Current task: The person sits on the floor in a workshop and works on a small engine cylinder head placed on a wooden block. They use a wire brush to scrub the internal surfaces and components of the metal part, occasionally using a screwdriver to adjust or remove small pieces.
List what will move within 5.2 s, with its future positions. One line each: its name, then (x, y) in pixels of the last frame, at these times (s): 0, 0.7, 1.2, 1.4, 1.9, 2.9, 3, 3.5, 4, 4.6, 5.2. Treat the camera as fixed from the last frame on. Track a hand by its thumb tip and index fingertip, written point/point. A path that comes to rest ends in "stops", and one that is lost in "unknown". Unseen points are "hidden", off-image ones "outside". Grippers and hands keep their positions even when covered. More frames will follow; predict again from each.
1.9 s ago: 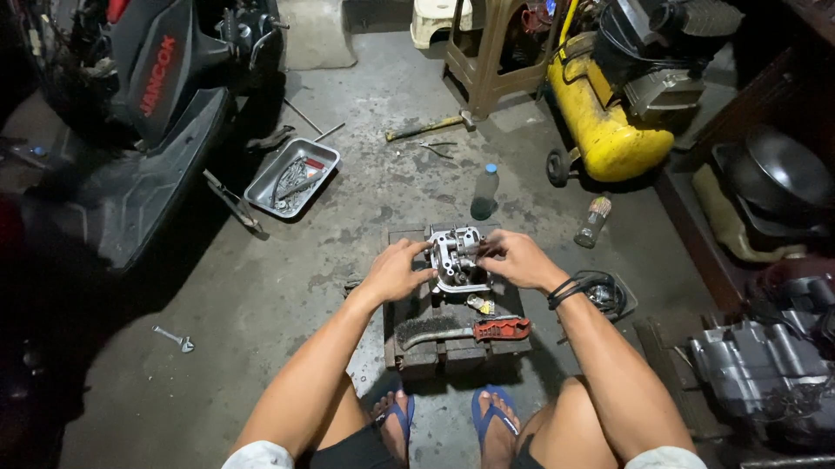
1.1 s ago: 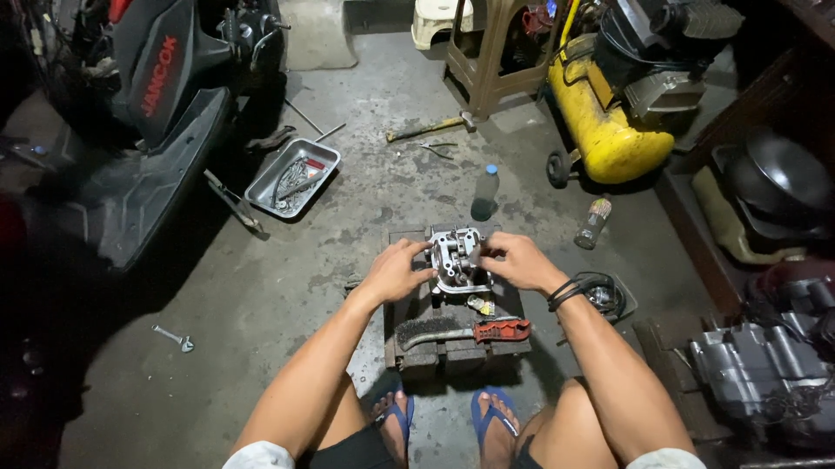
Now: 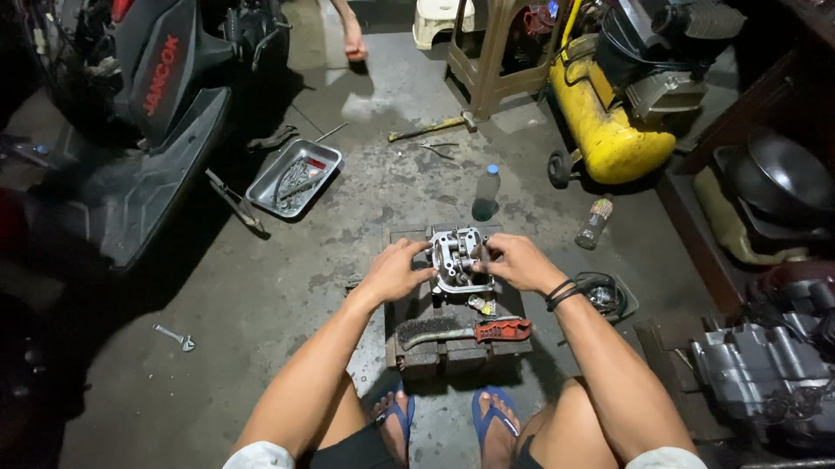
small metal T-handle wrench: (483, 254) (482, 252) (479, 252) (483, 254) (500, 191) (499, 252) (500, 251) (506, 249) (509, 241) (505, 240) (500, 236)
left hand: (434, 273)/(428, 246) (434, 273)/(428, 247) (433, 271)/(427, 244) (434, 270)/(427, 243) (436, 283)/(428, 244) (424, 288)/(415, 255) (425, 289)/(417, 256) (423, 289)/(416, 261) (410, 283)/(400, 256) (415, 292)/(407, 262) (414, 298)/(408, 271)
right hand: (475, 269)/(489, 261) (473, 265)/(483, 261) (477, 263)/(483, 260) (475, 265)/(480, 262) (508, 205)/(507, 209) (515, 269)/(511, 262) (517, 267)/(515, 262) (524, 267)/(523, 260) (527, 258)/(527, 252) (519, 254)/(520, 251) (518, 254)/(515, 248)

